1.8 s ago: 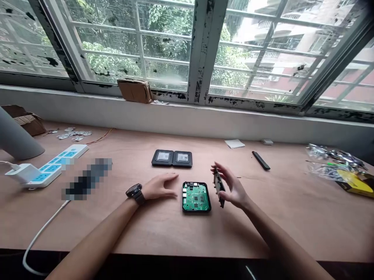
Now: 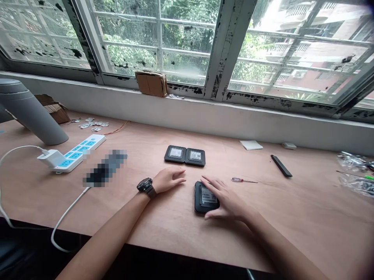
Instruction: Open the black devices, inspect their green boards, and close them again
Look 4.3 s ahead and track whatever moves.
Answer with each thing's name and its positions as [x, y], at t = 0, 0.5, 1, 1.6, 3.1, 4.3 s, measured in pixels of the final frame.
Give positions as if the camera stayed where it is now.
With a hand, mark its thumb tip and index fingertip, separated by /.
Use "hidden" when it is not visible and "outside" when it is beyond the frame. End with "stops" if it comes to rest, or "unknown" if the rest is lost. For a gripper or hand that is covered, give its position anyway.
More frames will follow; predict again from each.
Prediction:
small red-handled screwdriver: [243, 180] [243, 180] [243, 180] [243, 180] [222, 181] [206, 178]
left hand: [186, 180]/[187, 173] [205, 224]/[214, 216] [202, 216]/[212, 213] [200, 213]/[215, 217] [195, 197]/[195, 181] [188, 187]/[191, 181]
right hand: [207, 221]/[201, 180] [220, 220]/[217, 185] [220, 220]/[212, 189] [221, 220]/[213, 191] [229, 177]/[219, 172] [209, 175]/[208, 174]

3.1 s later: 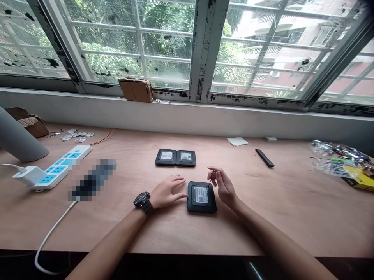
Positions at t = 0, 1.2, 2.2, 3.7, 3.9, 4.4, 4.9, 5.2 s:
black device with green board: [202, 200] [202, 200] [201, 196] [158, 156] [162, 156] stops
black device cover with label: [202, 195] [202, 195] [201, 192] [158, 153] [162, 153] stops
black device with green board: [186, 158] [186, 158] [186, 158] [186, 158] [186, 158] [201, 160] [206, 177] [202, 186]
black device cover with label: [186, 156] [186, 156] [186, 156] [186, 156] [186, 156] [201, 158] [206, 175] [202, 183]
small red-handled screwdriver: [212, 178] [195, 177] [222, 175] [222, 175] [223, 173] [226, 170] [230, 166] [225, 166]
left hand: [188, 197]/[187, 181] [181, 187]/[183, 182] [201, 205]/[207, 195] [164, 159]/[160, 151] [169, 159]/[165, 150] [193, 160]/[189, 151] [206, 184]/[201, 168] [202, 195]/[198, 176]
right hand: [217, 173]/[208, 169] [198, 173]/[198, 172] [218, 177]/[217, 175] [220, 180]/[217, 177] [222, 179]/[220, 181] [221, 174]/[219, 175] [226, 166]/[224, 167] [223, 167]/[221, 168]

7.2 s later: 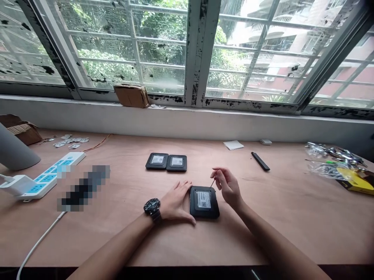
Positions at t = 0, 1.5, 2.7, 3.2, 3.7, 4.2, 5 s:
black device with green board: [204, 203] [204, 203] [201, 203] [201, 203] [180, 200] [182, 196] [182, 196]
black device cover with label: [204, 200] [204, 200] [201, 199] [201, 198] [212, 184] [214, 194] [209, 195]
small red-handled screwdriver: [214, 180] [221, 183] [226, 177] stops
left hand: [196, 226]/[195, 184] [198, 226]/[198, 182] [193, 220]/[194, 180] [194, 221]/[197, 181] [176, 221]/[170, 195] [175, 211]/[173, 186] [167, 218]/[167, 190]
right hand: [218, 172]/[212, 171] [215, 187]/[211, 182] [196, 194]/[208, 188] [197, 195]/[206, 189] [211, 184]/[214, 183] [227, 193]/[222, 195] [226, 213]/[220, 182]

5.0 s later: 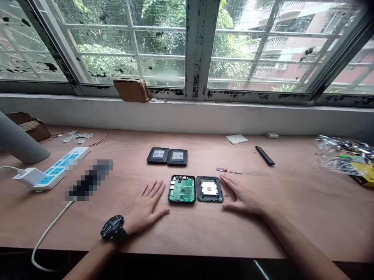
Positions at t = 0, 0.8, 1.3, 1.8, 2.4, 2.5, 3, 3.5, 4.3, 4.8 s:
black device with green board: [182, 190] [190, 190] [189, 198] [189, 198] [189, 198] [189, 198] [189, 198] [189, 198] [196, 194] [197, 195]
black device cover with label: [209, 189] [218, 186] [228, 184] [193, 191] [194, 193] [194, 193] [193, 193] [200, 191] stops
left hand: [167, 210]/[167, 184] [177, 205]/[181, 173] [178, 194]/[180, 173] [175, 186]/[176, 173] [174, 185]/[177, 174] [175, 185]/[177, 174] [174, 185]/[176, 174] [174, 181]/[176, 174] [191, 210]/[200, 205] [192, 209]/[200, 204]
right hand: [226, 207]/[221, 176] [227, 197]/[228, 166] [230, 178]/[219, 160] [188, 209]/[184, 178] [188, 211]/[184, 180] [188, 211]/[184, 180] [189, 213]/[184, 180] [206, 204]/[202, 172] [209, 212]/[202, 184] [209, 212]/[202, 185]

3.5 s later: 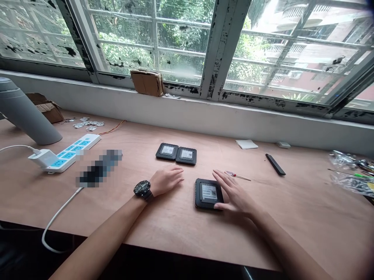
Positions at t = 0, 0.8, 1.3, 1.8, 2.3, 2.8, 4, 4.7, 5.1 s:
small red-handled screwdriver: [237, 176] [237, 176] [237, 176] [237, 176] [229, 171] [219, 174] [215, 169] [200, 173] [234, 167]
left hand: [183, 179]/[185, 173] [199, 210]/[208, 206] [200, 209]/[208, 206] [191, 194]/[195, 189] [196, 203]/[198, 177] [195, 203]/[196, 176] [185, 187]/[185, 174] [182, 182]/[183, 173] [188, 196]/[206, 186]
right hand: [215, 206]/[213, 174] [216, 214]/[211, 186] [216, 214]/[211, 186] [223, 201]/[216, 186] [227, 170]/[226, 170] [225, 168]/[223, 165] [224, 160]/[222, 163] [203, 168]/[201, 170] [228, 165]/[231, 165]

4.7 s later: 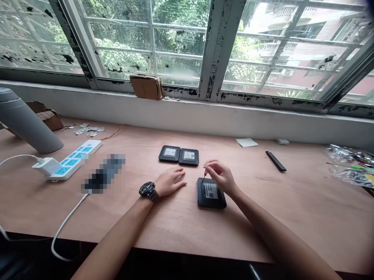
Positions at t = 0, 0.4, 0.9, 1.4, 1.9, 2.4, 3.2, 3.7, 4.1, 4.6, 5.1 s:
black device with green board: [169, 154] [169, 154] [169, 154] [169, 154] [176, 153] [198, 156] stops
black device cover with label: [169, 152] [169, 152] [169, 152] [169, 152] [176, 152] [198, 155] stops
black device with green board: [211, 194] [213, 195] [181, 199] [159, 184] [157, 185] [158, 181] [162, 154] [170, 156] stops
black device cover with label: [211, 191] [213, 191] [181, 196] [159, 181] [157, 183] [158, 179] [162, 153] [170, 155] stops
black device with white label: [189, 156] [189, 156] [189, 156] [189, 156] [189, 156] [189, 156] [189, 156] [189, 156] [189, 156] [214, 163] [207, 186]
small red-handled screwdriver: [205, 173] [237, 166] [235, 173] [234, 174] [236, 174] [235, 174] [234, 177] [232, 178] [233, 178] hidden hidden
left hand: [187, 183]/[186, 174] [194, 197]/[211, 185] [177, 209]/[188, 196] [169, 189]/[172, 173] [179, 165]/[177, 153] [167, 182]/[165, 167] [168, 155]/[165, 146] [181, 157]/[177, 150] [185, 158]/[181, 151] [214, 169]/[210, 157] [205, 195]/[201, 176]
right hand: [207, 168]/[205, 170] [231, 164]/[234, 164] [229, 173]/[231, 174] [227, 175]/[230, 176] [228, 174]/[231, 176] [228, 175]/[230, 177] [226, 177]/[226, 180] [225, 179]/[224, 182] [226, 179]/[225, 182] [235, 168]/[234, 170] [228, 172]/[229, 174]

